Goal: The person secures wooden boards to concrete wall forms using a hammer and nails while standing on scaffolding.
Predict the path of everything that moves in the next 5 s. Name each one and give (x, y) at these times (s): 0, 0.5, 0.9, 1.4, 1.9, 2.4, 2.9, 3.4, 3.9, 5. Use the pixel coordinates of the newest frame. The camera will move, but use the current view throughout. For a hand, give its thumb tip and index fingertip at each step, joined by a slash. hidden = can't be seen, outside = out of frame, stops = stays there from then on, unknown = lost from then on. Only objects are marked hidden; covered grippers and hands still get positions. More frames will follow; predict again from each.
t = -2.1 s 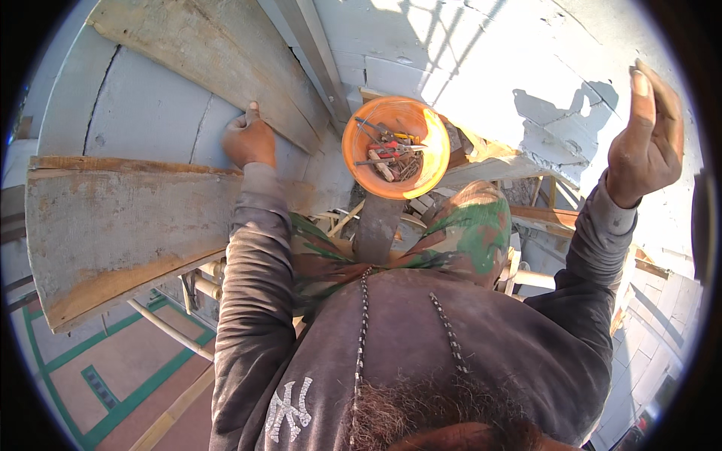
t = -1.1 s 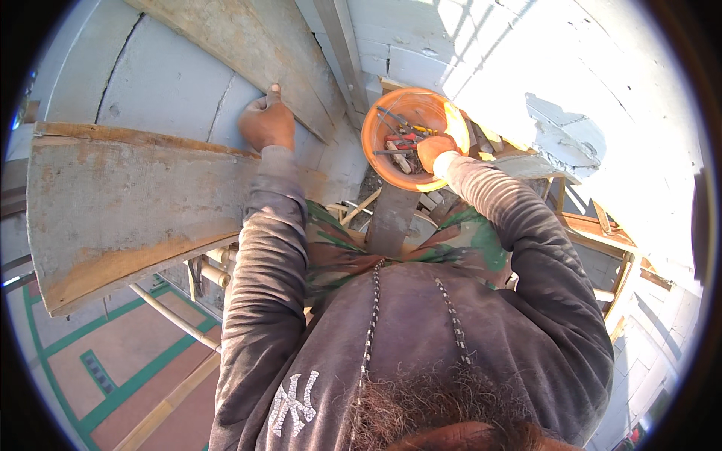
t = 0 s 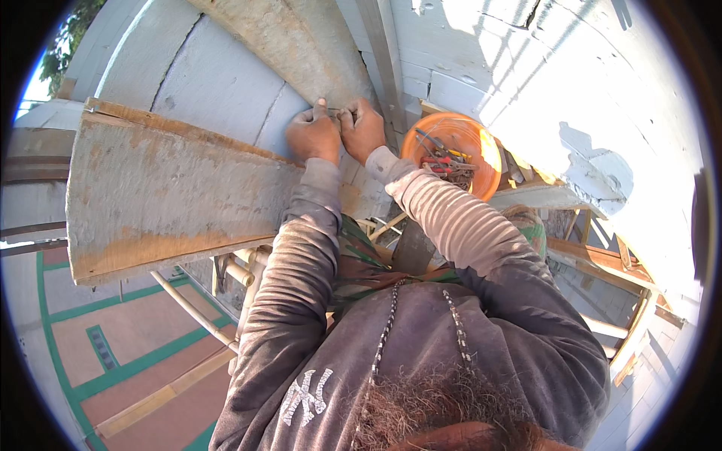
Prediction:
claw hammer: hidden hidden hidden hidden hidden (381, 140) (370, 140) (377, 140) (369, 122) (361, 114)
left hand: (320, 103)/(322, 116) (338, 111)/(346, 112) (330, 108)/(336, 106) (330, 110)/(335, 106) (332, 107)/(336, 103) (330, 107)/(335, 104) (329, 108)/(333, 103) (327, 108)/(333, 104) (326, 109)/(330, 103) (339, 55)/(345, 40)

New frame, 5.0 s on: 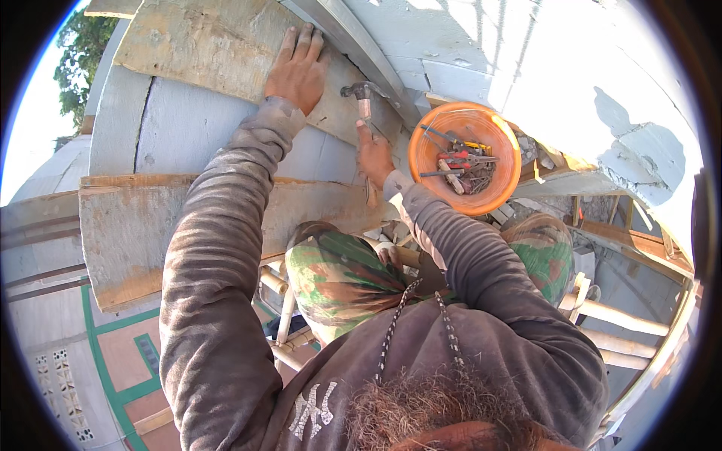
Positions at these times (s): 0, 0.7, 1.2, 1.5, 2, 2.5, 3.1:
claw hammer: (365, 116) (375, 141) (355, 142) (373, 150) (351, 142) (359, 139) (360, 137)
right hand: (363, 124)/(361, 151) (356, 156)/(356, 152) (351, 155)/(359, 167) (352, 157)/(358, 166) (346, 153)/(358, 166) (350, 158)/(357, 160) (355, 150)/(363, 158)

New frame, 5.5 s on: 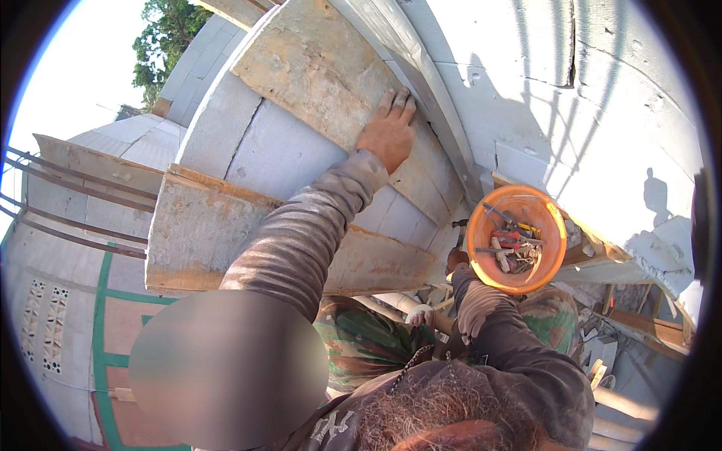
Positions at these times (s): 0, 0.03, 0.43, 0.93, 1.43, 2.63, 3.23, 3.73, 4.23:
claw hammer: (460, 238) (461, 240) (456, 239) (460, 241) (420, 211) (426, 204) (444, 192) (602, 221) (624, 222)
left hand: (406, 133)/(407, 119) (406, 133)/(407, 119) (408, 131)/(405, 120) (405, 128)/(406, 117) (402, 126)/(405, 116) (401, 126)/(405, 116) (401, 125)/(405, 115) (450, 147)/(444, 133) (522, 225)/(532, 213)
right hand: (446, 263)/(450, 263) (446, 263)/(450, 264) (446, 260)/(452, 259) (453, 251)/(458, 256) (413, 237)/(419, 239) (421, 235)/(426, 238) (433, 227)/(438, 236) (578, 253)/(575, 249) (600, 244)/(595, 267)

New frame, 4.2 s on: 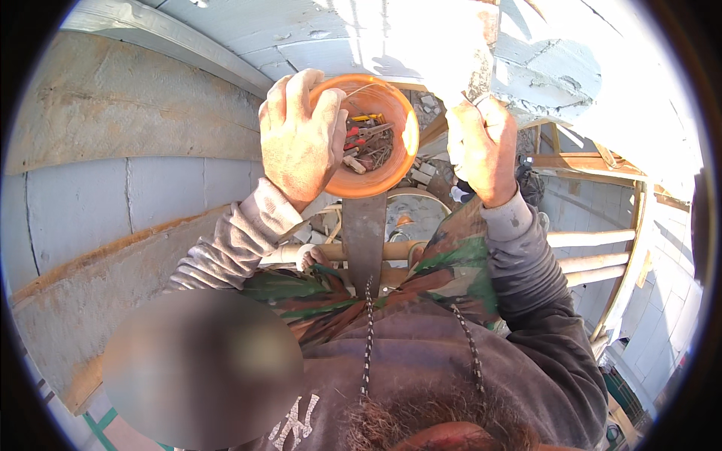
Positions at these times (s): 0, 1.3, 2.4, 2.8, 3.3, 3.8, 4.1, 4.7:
claw hammer: (481, 62) (446, 57) (309, 176) (297, 149) (301, 147) (301, 149) hidden hidden
left hand: (340, 119)/(344, 98) (375, 179)/(370, 174) (277, 125)/(277, 121) stops
right hand: (455, 97)/(463, 126) (428, 110)/(454, 135) (300, 194)/(298, 200) (294, 157)/(288, 165) (299, 158)/(296, 166) stops

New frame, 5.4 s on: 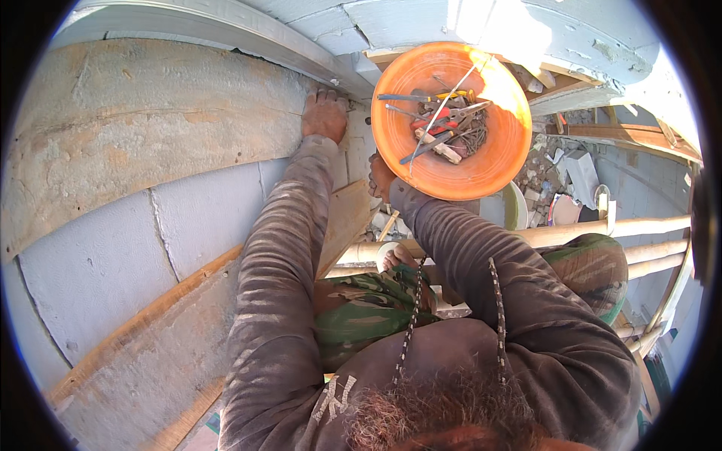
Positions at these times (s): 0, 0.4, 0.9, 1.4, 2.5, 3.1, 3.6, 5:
claw hammer: (373, 138) (378, 148) (384, 164) (379, 163) (380, 162) (369, 155) (376, 159) (363, 142)
metal nail: hidden (335, 89) (335, 90) (335, 90) (337, 90) (334, 88) (334, 89) (340, 120)
left hand: (339, 109)/(339, 103) (350, 105)/(349, 105) (350, 106)/(347, 109) (349, 106)/(347, 109) (346, 109)/(346, 110) (350, 106)/(348, 105) (346, 107)/(345, 107) (300, 112)/(299, 93)
right hand: (375, 152)/(373, 161) (377, 164)/(377, 168) (371, 169)/(376, 163) (369, 169)/(372, 176) (370, 176)/(368, 189) (359, 172)/(363, 176) (365, 171)/(370, 173) (351, 165)/(349, 175)

